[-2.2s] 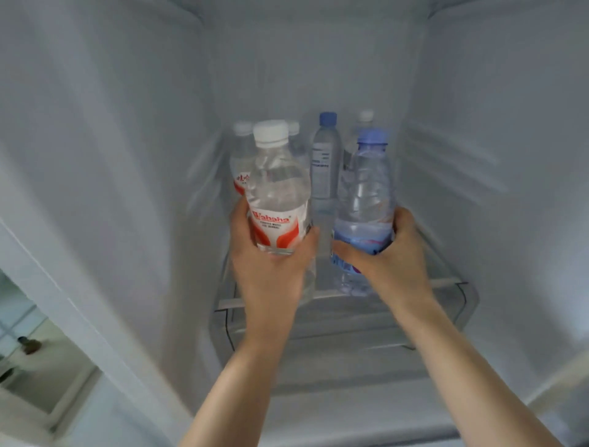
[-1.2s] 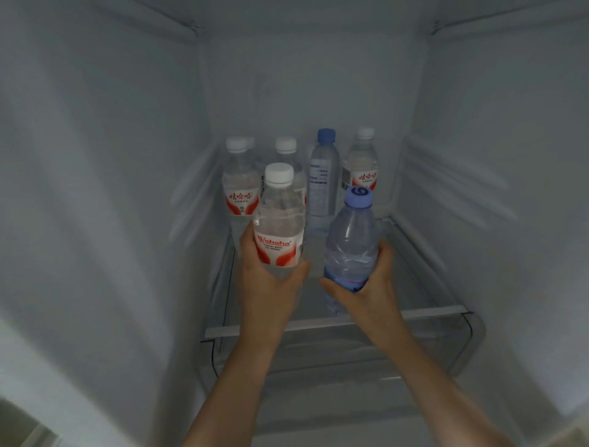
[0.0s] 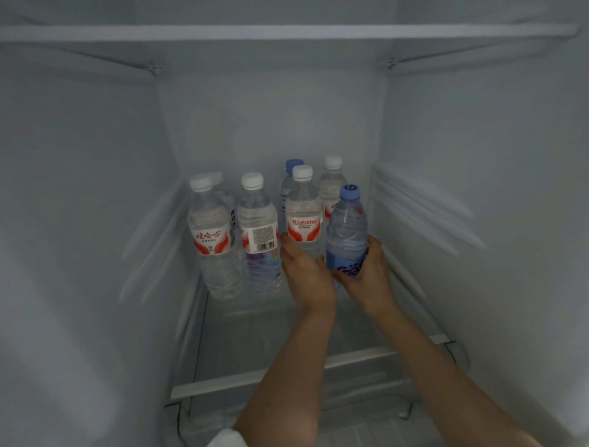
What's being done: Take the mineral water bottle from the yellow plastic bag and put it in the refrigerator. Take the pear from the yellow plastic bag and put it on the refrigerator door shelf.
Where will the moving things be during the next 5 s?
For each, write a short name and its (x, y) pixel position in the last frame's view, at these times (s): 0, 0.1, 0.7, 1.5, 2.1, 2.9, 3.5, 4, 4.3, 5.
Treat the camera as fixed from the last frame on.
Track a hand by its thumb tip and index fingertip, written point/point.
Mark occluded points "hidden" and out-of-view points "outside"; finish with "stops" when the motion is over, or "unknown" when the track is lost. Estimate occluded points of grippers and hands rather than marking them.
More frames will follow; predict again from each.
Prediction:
blue-capped Ganten water bottle: (347, 236) (344, 233) (342, 233) (352, 304) hidden hidden hidden hidden hidden hidden
left hand: (317, 258)/(280, 233) (315, 258)/(279, 234) (321, 289)/(285, 259) outside unknown
right hand: (327, 272)/(351, 242) (323, 265)/(346, 245) (329, 268)/(346, 240) outside unknown

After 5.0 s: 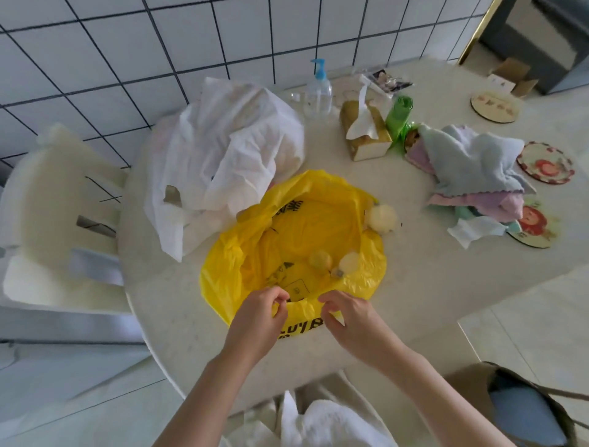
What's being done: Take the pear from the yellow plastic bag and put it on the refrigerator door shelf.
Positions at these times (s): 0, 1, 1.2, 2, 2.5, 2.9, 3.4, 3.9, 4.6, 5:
yellow pear: hidden hidden hidden (285, 263) (267, 287) (220, 429) outside outside outside hidden
yellow pear: (320, 261) (317, 261) (316, 261) (333, 277) (317, 271) (270, 380) outside outside hidden hidden
left hand: (285, 297)/(289, 292) (258, 229)/(266, 213) (254, 238)/(264, 221) (303, 266)/(289, 248) (280, 269)/(271, 270) (219, 413)/(223, 408) outside outside unknown
right hand: (322, 307)/(316, 294) (310, 257)/(313, 236) (310, 268)/(311, 243) (329, 291)/(328, 265) (307, 286)/(304, 256) (260, 394)/(241, 375) outside outside unknown

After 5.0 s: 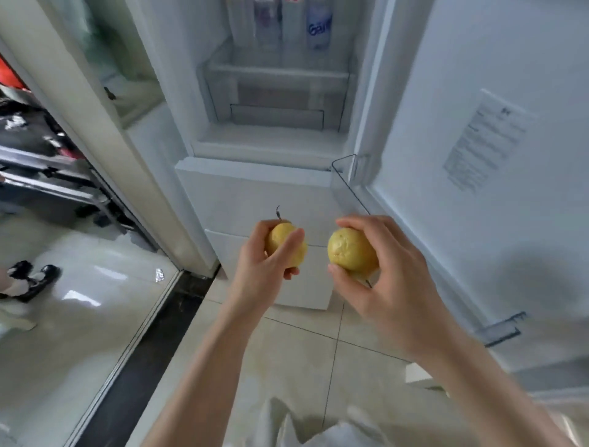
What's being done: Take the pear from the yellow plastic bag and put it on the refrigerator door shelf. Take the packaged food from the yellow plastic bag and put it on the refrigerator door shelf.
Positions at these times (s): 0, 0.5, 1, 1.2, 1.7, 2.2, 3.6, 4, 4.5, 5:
yellow pear: (285, 245) (358, 166) (370, 188) (366, 194) (361, 184) (361, 184) hidden hidden hidden hidden
yellow pear: (353, 253) (415, 218) (385, 218) (379, 217) (375, 221) (375, 221) hidden hidden hidden hidden
left hand: (298, 231)/(293, 227) (377, 173)/(364, 147) (369, 198)/(381, 180) (360, 201)/(373, 185) (381, 178)/(387, 172) (368, 277)/(383, 275) outside outside outside outside
right hand: (330, 267)/(335, 226) (396, 230)/(405, 191) (380, 222)/(379, 205) (371, 220)/(376, 200) (378, 205)/(395, 197) (413, 308)/(414, 291) outside outside outside outside

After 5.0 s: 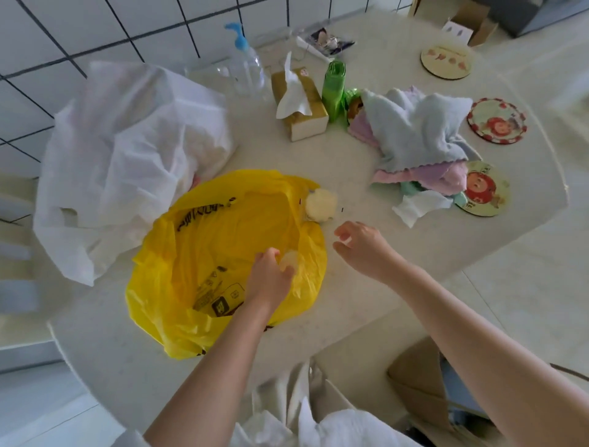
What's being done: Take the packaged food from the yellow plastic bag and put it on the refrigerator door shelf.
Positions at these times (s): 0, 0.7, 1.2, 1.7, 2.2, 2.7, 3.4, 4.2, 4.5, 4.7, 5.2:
round bun in clear wrapper: (290, 262) (296, 263) (274, 257) (228, 267) (217, 438) outside outside outside outside outside outside
round bun in clear wrapper: (321, 205) (313, 206) (309, 208) (300, 253) (309, 388) outside outside outside outside outside outside
left hand: (290, 264)/(278, 253) (312, 270)/(281, 253) (289, 251)/(257, 249) (239, 255)/(207, 251) (230, 429)/(195, 427) outside outside outside outside outside outside
right hand: (336, 240)/(336, 230) (299, 222)/(321, 192) (294, 223)/(316, 195) (289, 248)/(315, 252) (298, 394)/(321, 378) outside outside outside outside outside outside

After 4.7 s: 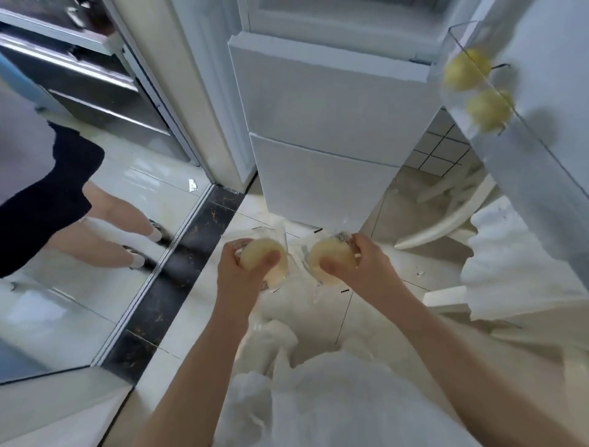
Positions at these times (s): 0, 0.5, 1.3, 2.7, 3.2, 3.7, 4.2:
round bun in clear wrapper: (263, 261) (275, 175) (371, 36) hidden hidden hidden hidden
round bun in clear wrapper: (331, 261) (327, 213) (431, 44) hidden hidden hidden hidden
left hand: (279, 251)/(256, 240) (288, 166)/(273, 146) (391, 14)/(380, 2) unknown
right hand: (322, 259)/(339, 245) (316, 208)/(341, 206) (413, 45)/(444, 35) unknown

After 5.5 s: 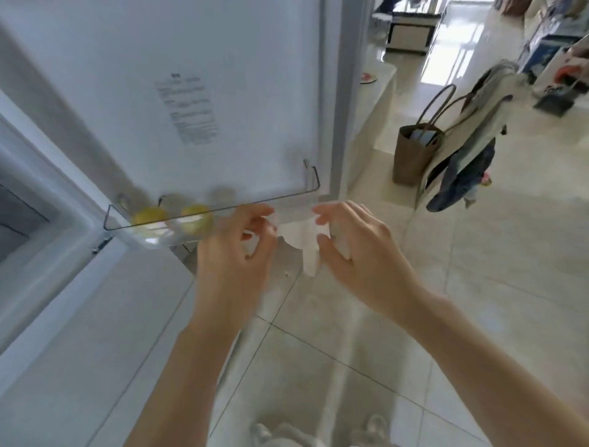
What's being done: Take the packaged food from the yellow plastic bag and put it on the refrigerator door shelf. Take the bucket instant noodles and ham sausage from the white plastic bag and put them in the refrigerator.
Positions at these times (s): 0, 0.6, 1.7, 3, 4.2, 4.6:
white plastic bag: hidden hidden (223, 107) (223, 107) (233, 99) (231, 105)
left hand: (269, 221)/(276, 211) (433, 285)/(441, 277) (366, 143)/(368, 141) (255, 125)/(254, 122) (222, 124)/(218, 101) (208, 117)/(197, 92)
right hand: (321, 233)/(315, 213) (469, 270)/(462, 252) (387, 129)/(381, 129) (259, 85)/(240, 79) (249, 66)/(248, 69) (231, 73)/(221, 62)

